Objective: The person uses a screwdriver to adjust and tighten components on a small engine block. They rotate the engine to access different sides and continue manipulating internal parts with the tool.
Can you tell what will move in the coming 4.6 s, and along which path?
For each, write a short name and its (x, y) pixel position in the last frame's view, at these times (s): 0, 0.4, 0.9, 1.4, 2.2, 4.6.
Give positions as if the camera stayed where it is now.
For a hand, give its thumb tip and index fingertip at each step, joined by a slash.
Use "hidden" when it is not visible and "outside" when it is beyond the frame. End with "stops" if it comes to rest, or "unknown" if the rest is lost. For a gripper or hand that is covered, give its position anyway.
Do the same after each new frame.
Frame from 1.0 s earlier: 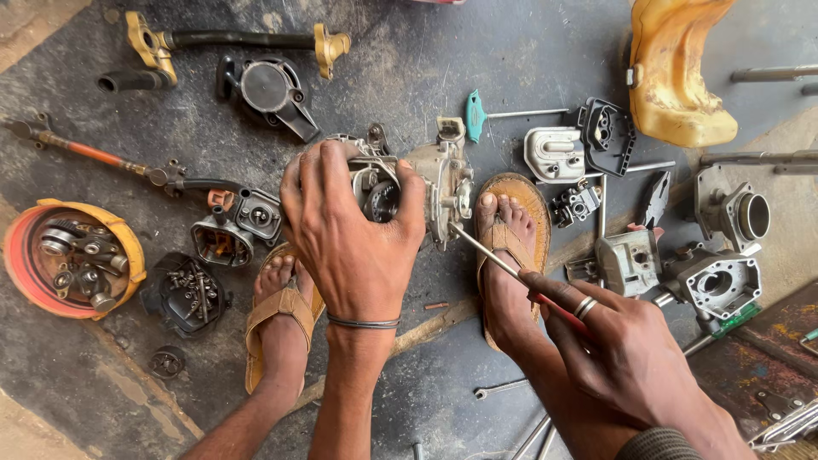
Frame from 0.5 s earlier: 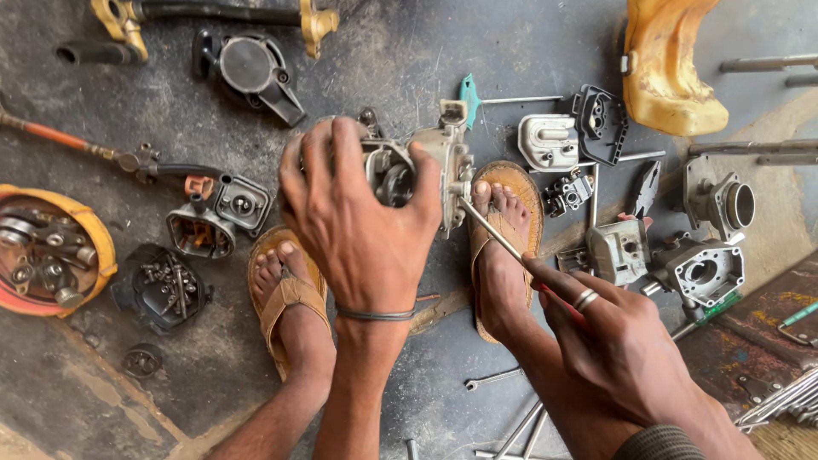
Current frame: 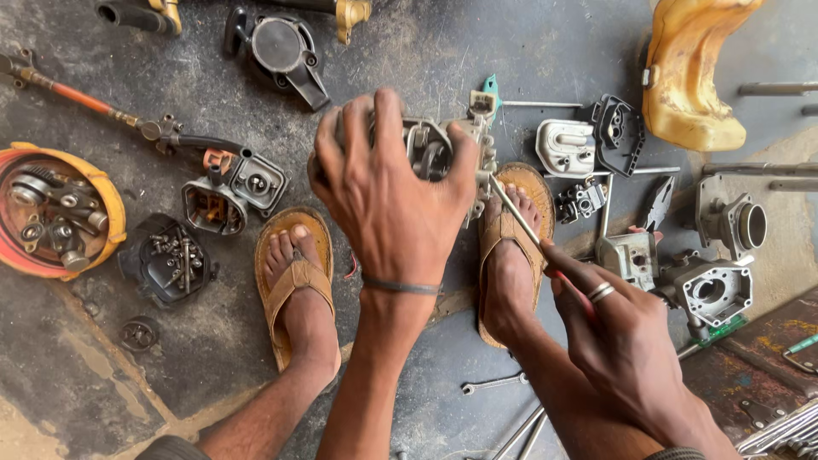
small metal engine block: (422, 156) (420, 155) (421, 155) (424, 158) (433, 159) (446, 164)
red-handled screwdriver: (547, 253) (537, 263) (547, 264) (546, 225) (543, 244) (551, 249)
left hand: (454, 128)/(389, 96) (451, 126)/(393, 100) (446, 130)/(392, 109) (453, 140)/(396, 117) (462, 137)/(405, 124) (450, 223)/(438, 120)
right hand: (558, 290)/(549, 251) (559, 309)/(537, 270) (569, 299)/(558, 254) (559, 256)/(539, 210) (553, 276)/(540, 221) (560, 264)/(553, 241)

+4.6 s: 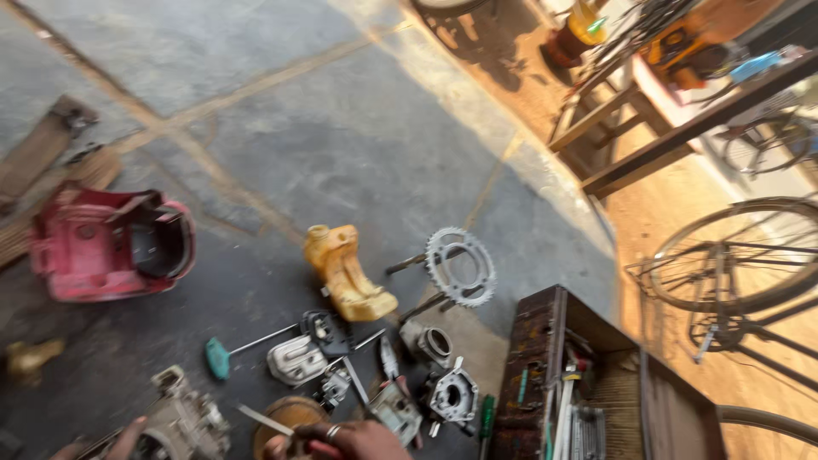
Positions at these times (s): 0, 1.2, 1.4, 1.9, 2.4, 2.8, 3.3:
small metal engine block: (166, 428) (206, 366) (215, 363) (217, 367) (212, 351) (202, 347) (215, 335)
red-handled screwdriver: (304, 438) (373, 399) (375, 400) (344, 416) (311, 378) (287, 372) hidden
left hand: outside/(142, 397) (275, 354)/(239, 296) (278, 348)/(245, 296) (296, 343)/(246, 292) (291, 300)/(248, 292) (290, 299)/(253, 286) (288, 305)/(253, 282)
right hand: (316, 446)/(304, 429) (381, 417)/(369, 386) (381, 418)/(372, 387) (360, 441)/(350, 402) (334, 400)/(310, 381) (320, 396)/(289, 372) (329, 386)/(313, 372)

